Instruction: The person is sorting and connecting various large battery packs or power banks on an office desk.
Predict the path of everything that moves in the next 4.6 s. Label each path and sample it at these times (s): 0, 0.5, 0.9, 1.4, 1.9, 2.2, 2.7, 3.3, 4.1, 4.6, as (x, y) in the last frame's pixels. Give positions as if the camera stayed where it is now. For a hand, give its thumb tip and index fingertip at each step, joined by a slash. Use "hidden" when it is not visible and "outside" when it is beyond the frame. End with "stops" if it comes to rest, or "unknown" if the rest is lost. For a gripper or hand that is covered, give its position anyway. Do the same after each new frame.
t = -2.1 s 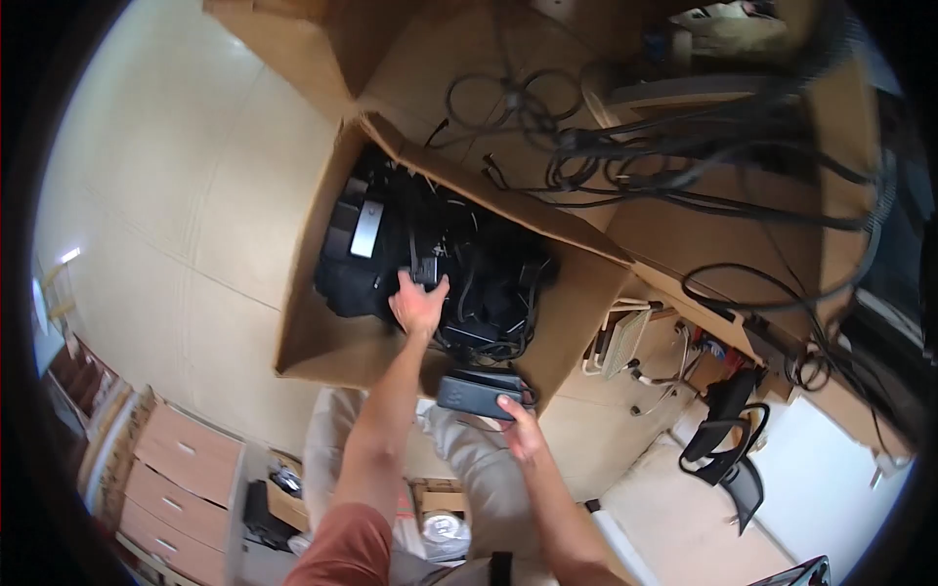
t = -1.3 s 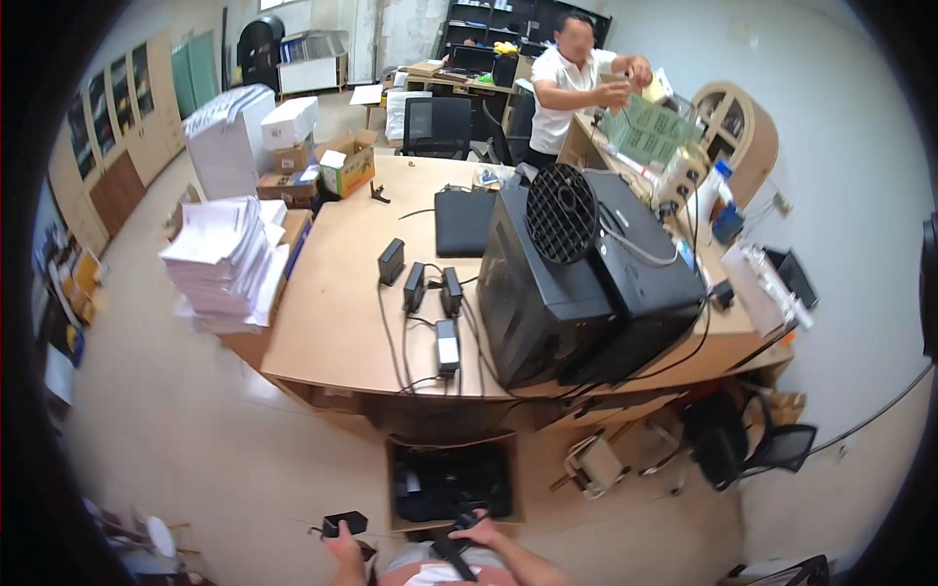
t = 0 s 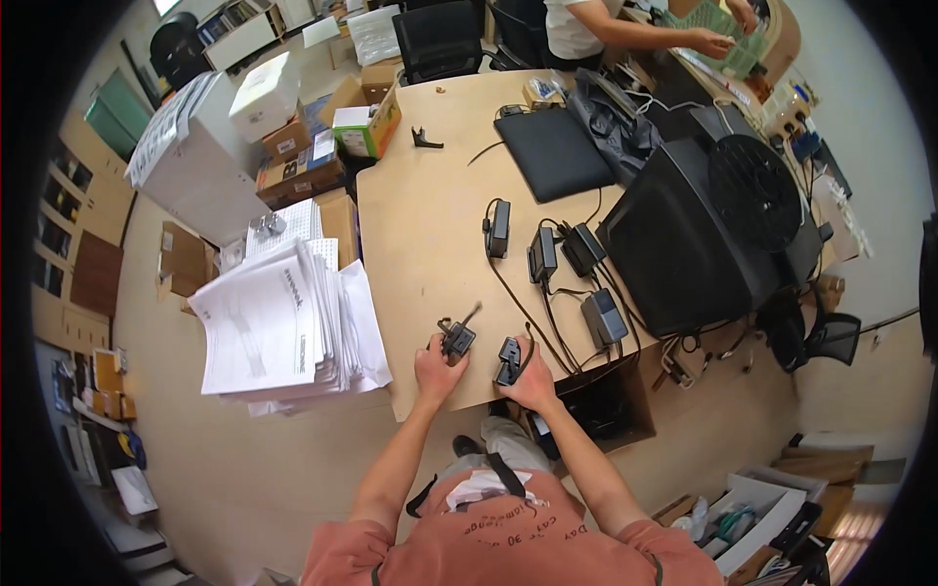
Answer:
grey power bank with short cable: (510, 353) (501, 329) (503, 328) (518, 337) (586, 405) (536, 414) (540, 397) (542, 399) (533, 383) (554, 399)
grey power bank with short cable: (507, 372) (497, 349) (497, 354) (497, 354) (503, 353) (490, 353) stops
grey power bank with glossy face: (604, 316) (604, 316) (604, 316) (604, 316) (604, 316) (604, 316) (604, 316) (604, 316) (566, 320) (583, 316)
left hand: (466, 354)/(446, 340) (460, 367)/(446, 347) (463, 365)/(445, 332) (458, 362)/(432, 341) (511, 365)/(509, 330) (542, 372)/(552, 383) (561, 383)/(553, 394) (566, 380)/(562, 393) (527, 354)/(542, 363) (563, 369)/(570, 380)
right hand: (502, 381)/(519, 338) (490, 359)/(515, 319) (518, 346)/(509, 308) (514, 350)/(522, 328) (609, 390)/(598, 385) (544, 384)/(544, 378) (543, 340)/(538, 328) (620, 303)/(623, 304) (559, 329)/(571, 323) (593, 322)/(579, 322)

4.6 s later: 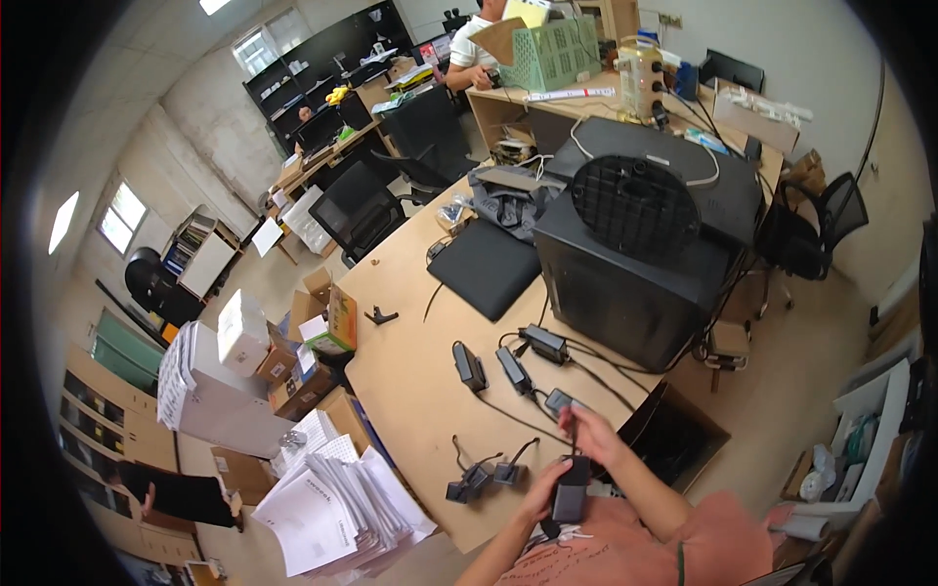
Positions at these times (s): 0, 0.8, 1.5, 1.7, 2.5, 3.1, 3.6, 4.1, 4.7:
grey power bank with short cable: (572, 489) (583, 477) (599, 436) (610, 402) (604, 382) (612, 377) stops
left hand: (566, 461)/(583, 464) (571, 450)/(591, 457) (544, 408)/(559, 408) (549, 386)/(561, 388) (552, 363)/(551, 366) (557, 357)/(558, 370) (543, 363)/(553, 344) (542, 359)/(550, 344) (547, 369)/(554, 349)
right hand: (576, 406)/(563, 414) (641, 381)/(622, 386) (608, 461)/(604, 423) (617, 423)/(615, 390) (605, 400)/(610, 373) (565, 367)/(566, 362) (566, 368)/(569, 368) (562, 366)/(563, 368) (571, 367)/(574, 363)

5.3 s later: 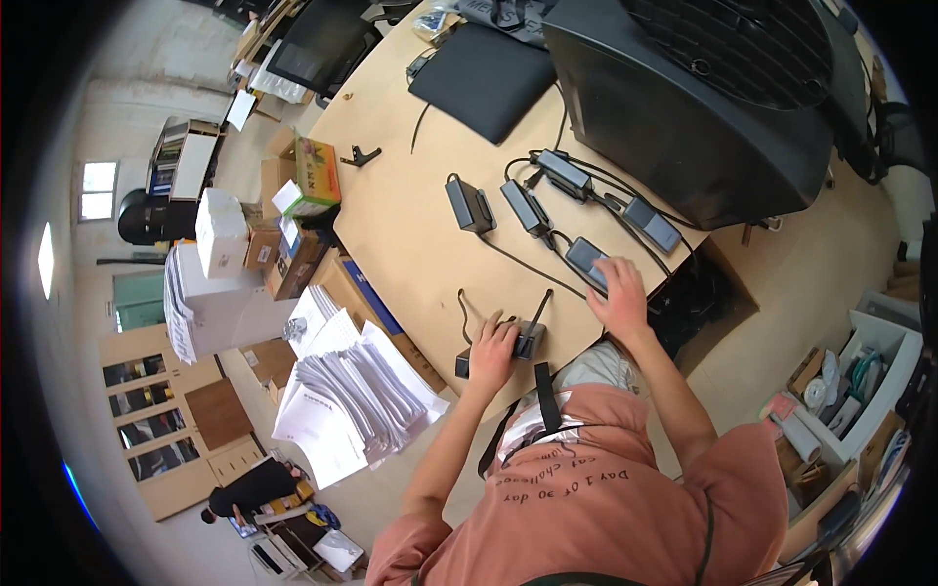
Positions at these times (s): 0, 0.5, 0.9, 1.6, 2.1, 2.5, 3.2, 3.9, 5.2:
grey power bank with short cable: (526, 340) (535, 328) (575, 342) (603, 314) (622, 300) (649, 224) (651, 214) (660, 220) (660, 220)
left hand: (513, 358)/(516, 325) (523, 323)/(516, 322) (557, 349)/(557, 301) (588, 322)/(584, 282) (565, 262)/(578, 265) (554, 199)/(564, 203) (564, 186)/(566, 192) (569, 198)/(580, 169) (563, 192)/(572, 168)
right hand: (590, 295)/(597, 265) (544, 347)/(547, 306) (579, 330)/(562, 319) (593, 337)/(607, 294) (616, 318)/(634, 284) (644, 245)/(663, 215) (633, 226)/(649, 192) (596, 209)/(603, 200) (582, 194)/(585, 190)

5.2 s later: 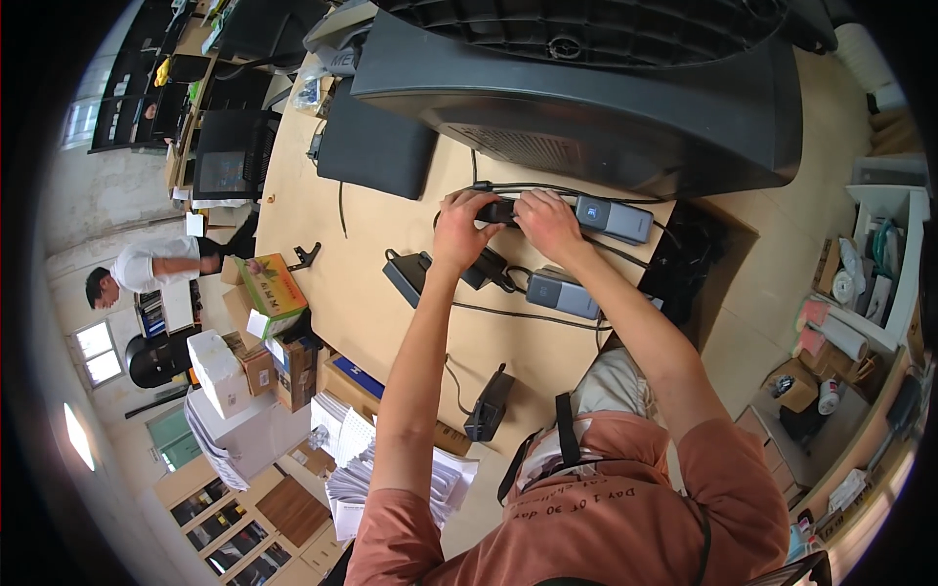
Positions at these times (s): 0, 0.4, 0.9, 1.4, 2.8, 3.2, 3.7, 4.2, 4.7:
grey power bank with short cable: (494, 396) (494, 396) (494, 396) (494, 396) (563, 391) (561, 381) (554, 362) (560, 357) (603, 235)
left hand: (498, 227)/(497, 198) (503, 226)/(500, 197) (507, 224)/(502, 195) (512, 257)/(484, 220) (498, 421)/(462, 409) (530, 400)/(536, 375) (540, 364)/(527, 340) (513, 355)/(519, 332) (458, 282)/(473, 271)
right hand: (520, 219)/(521, 213) (524, 214)/(521, 209) (529, 214)/(527, 209) (532, 217)/(531, 215) (568, 373)/(557, 369) (561, 402)/(573, 365) (563, 378)/(562, 343) (570, 372)/(564, 338) (617, 260)/(610, 212)

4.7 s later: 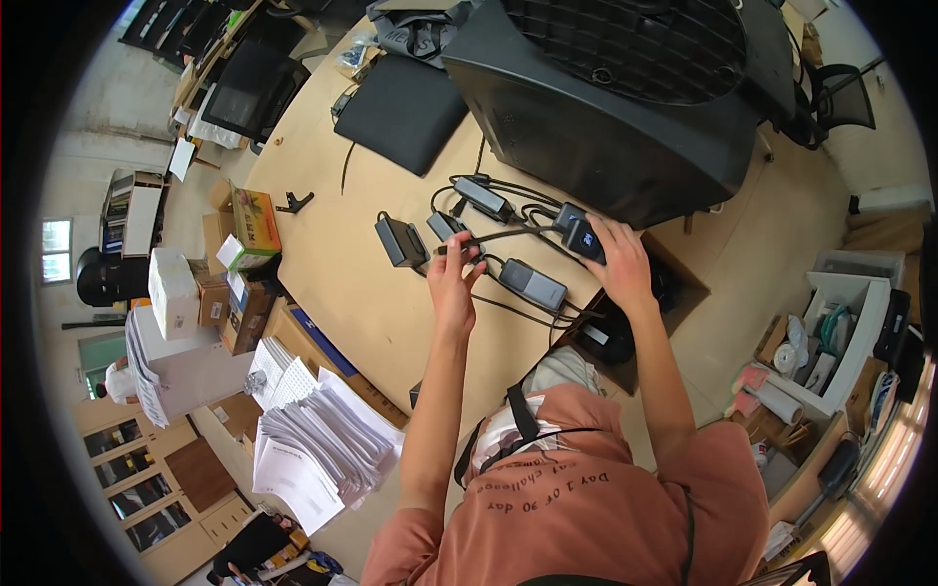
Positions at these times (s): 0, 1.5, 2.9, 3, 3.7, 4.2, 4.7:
grey power bank with short cable: (416, 394) (416, 394) (416, 394) (416, 394) (431, 396) (472, 360) (495, 367)
left hand: (451, 241)/(465, 238) (490, 243)/(494, 235) (482, 219)/(498, 197) (483, 220)/(498, 197) (470, 260)/(455, 223) (488, 392)/(461, 357) (507, 379)/(516, 361)
right hand: (587, 261)/(592, 218) (503, 244)/(503, 232) (510, 226)/(513, 224) (510, 226)/(513, 223) (434, 393)/(418, 370) (471, 358)/(467, 335) (499, 360)/(497, 337)

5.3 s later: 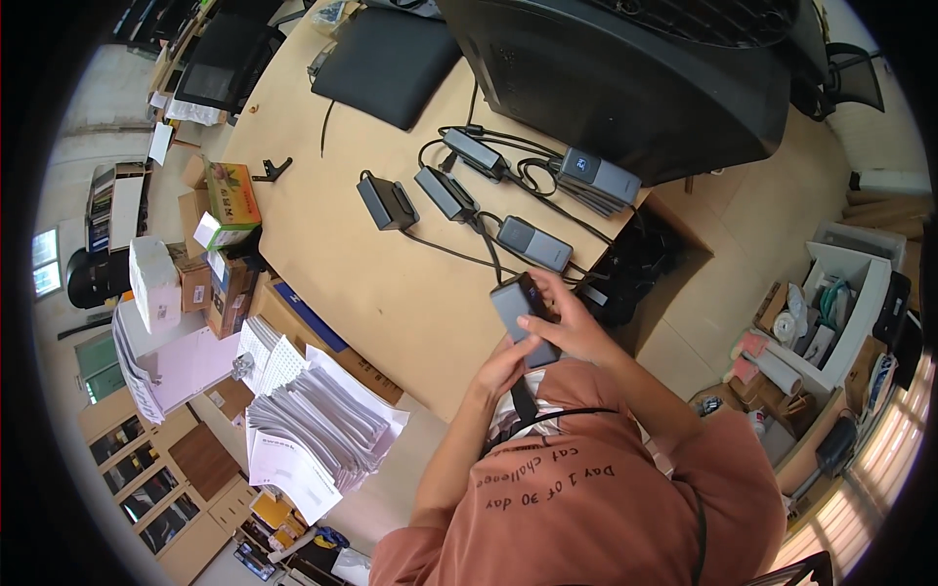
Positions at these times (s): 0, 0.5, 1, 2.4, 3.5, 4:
grey power bank with short cable: (525, 319) (571, 278) (596, 272) (552, 259) (576, 245) (576, 245)
grey power bank with glossy face: (535, 245) (535, 245) (534, 248) (509, 272) stops
left hand: (534, 338)/(543, 320) (593, 323)/(579, 284) (538, 251)/(533, 257) (481, 200)/(500, 199) (493, 196)/(499, 207) (495, 197)/(497, 198)
right hand: (523, 317)/(532, 270) (551, 267)/(557, 227) (578, 249)/(570, 224) (541, 267)/(538, 236) (509, 214)/(508, 201) (507, 201)/(513, 194)

